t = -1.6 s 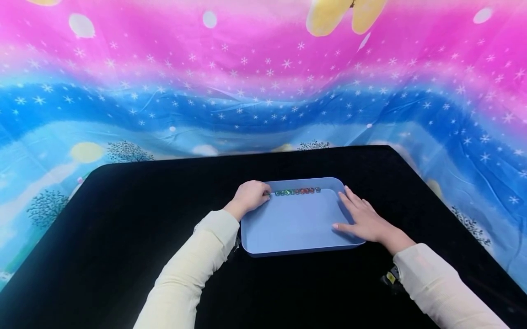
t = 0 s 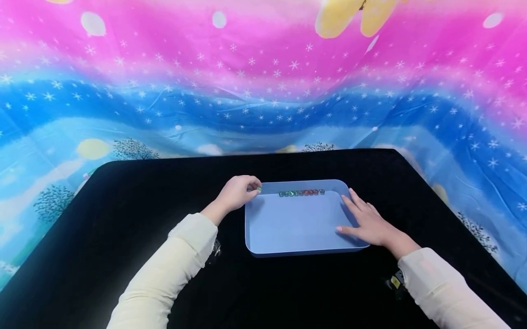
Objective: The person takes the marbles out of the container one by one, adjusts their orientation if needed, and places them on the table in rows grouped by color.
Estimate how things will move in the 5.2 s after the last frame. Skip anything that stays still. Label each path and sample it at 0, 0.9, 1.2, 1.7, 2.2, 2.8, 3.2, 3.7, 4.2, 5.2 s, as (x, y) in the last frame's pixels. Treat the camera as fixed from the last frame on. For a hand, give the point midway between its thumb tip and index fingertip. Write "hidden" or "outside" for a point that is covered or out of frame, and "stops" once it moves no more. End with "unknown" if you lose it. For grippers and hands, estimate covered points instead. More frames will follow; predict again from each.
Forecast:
bright green glass marble: (259, 189) (244, 187) (238, 187) (229, 190) (225, 195) stops
left hand: (263, 190) (247, 188) (241, 188) (233, 190) (229, 196) (228, 200) (227, 201) (227, 200) (225, 199) (227, 196)

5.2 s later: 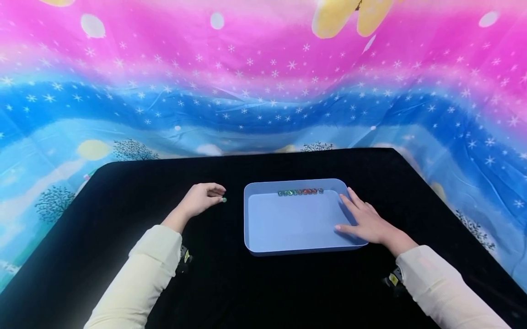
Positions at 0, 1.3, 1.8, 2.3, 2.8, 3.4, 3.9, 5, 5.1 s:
left hand: (226, 195) (257, 191) (267, 191) (275, 190) (281, 191) (285, 192) stops

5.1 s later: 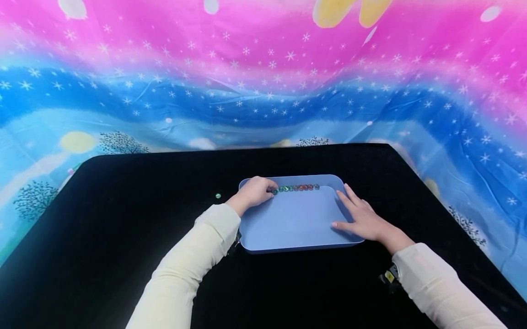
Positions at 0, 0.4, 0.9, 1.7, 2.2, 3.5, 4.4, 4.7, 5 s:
dark green glass marble: (275, 191) (275, 193) (275, 194) (269, 190) (264, 193) (242, 195) (218, 193) (213, 193) (207, 193)
left hand: (279, 192) (278, 193) (279, 194) (272, 191) (266, 194) (245, 196) (220, 194) (214, 193) (209, 193)

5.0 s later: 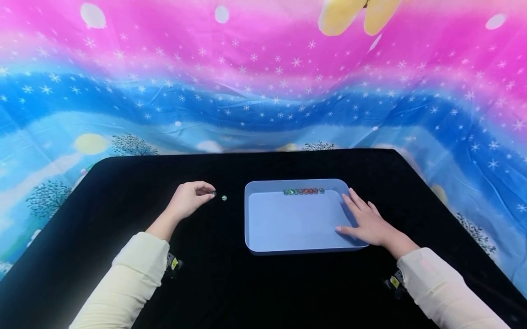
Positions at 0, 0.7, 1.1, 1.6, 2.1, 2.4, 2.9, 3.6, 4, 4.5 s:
dark green glass marble: (214, 194) (206, 195) (204, 195) (201, 197) (202, 199) (202, 199) (202, 198) (201, 198) hidden hidden
left hand: (216, 194) (208, 195) (206, 196) (203, 197) (204, 199) (204, 200) (202, 198) (204, 192) (211, 191) (221, 191)

